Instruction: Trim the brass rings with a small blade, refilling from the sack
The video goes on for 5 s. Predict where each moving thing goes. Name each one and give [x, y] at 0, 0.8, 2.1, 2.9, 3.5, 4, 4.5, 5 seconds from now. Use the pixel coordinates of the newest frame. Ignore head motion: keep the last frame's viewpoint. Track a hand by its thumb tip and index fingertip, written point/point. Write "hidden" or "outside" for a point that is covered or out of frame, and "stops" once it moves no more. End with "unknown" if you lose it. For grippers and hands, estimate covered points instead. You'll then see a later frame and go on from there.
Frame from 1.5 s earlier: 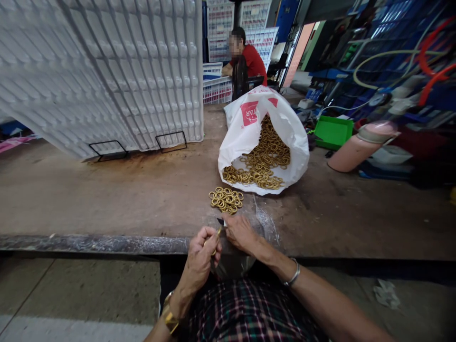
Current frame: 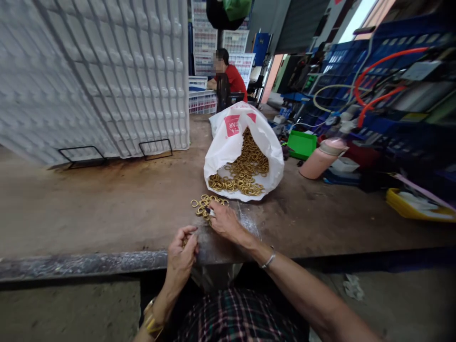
small trimming blade: [209, 212] [213, 223] [203, 237] [228, 205] [228, 205] [221, 225] stops
bunch of brass rings: hidden hidden [193, 253] [195, 264] hidden hidden hidden hidden
brass ring: hidden [201, 232] [199, 233] [200, 247] hidden hidden hidden hidden
left hand: [198, 232]/[196, 230] [204, 232]/[203, 238] [198, 233]/[198, 240] [202, 241]/[203, 248] unknown
right hand: [212, 215]/[208, 211] [204, 227]/[205, 233] [208, 238]/[204, 237] [228, 206]/[226, 200] [231, 208]/[227, 202] [212, 223]/[212, 227] [212, 228]/[213, 235] [211, 227]/[214, 237]

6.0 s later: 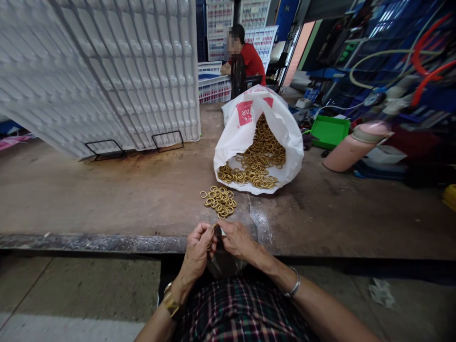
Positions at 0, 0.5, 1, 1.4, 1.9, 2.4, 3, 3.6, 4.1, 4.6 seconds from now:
small trimming blade: [220, 231] [220, 220] [201, 192] [198, 191] [198, 201] [209, 219] [213, 218] [215, 218] [216, 219] [211, 227]
bunch of brass rings: [210, 247] [210, 251] [190, 250] [188, 244] [185, 241] [189, 238] [193, 234] [196, 240] stops
brass ring: [216, 226] [215, 234] [195, 236] [192, 233] hidden hidden hidden hidden hidden hidden
brass ring: [203, 194] [203, 194] hidden hidden hidden [202, 222] [203, 223] stops
left hand: [212, 227]/[212, 235] [212, 233]/[212, 243] [195, 231]/[195, 232] [194, 231]/[197, 227] [189, 224]/[189, 227] [201, 223]/[204, 230] [203, 226]/[204, 231] [203, 226]/[206, 232] stops
right hand: [225, 236]/[218, 233] [227, 223]/[221, 219] [203, 194]/[206, 194] [201, 193]/[203, 191] [198, 204]/[194, 204] [205, 220]/[199, 219] [206, 219]/[211, 228] [207, 219]/[208, 229] [207, 218]/[206, 228] [215, 232]/[210, 229]

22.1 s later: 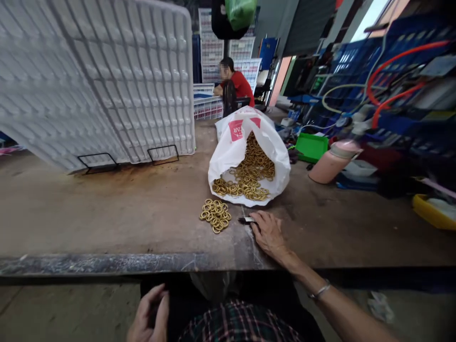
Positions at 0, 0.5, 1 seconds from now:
left hand: [170, 290]/[166, 280] [206, 215]/[203, 209] [205, 217]/[205, 218]

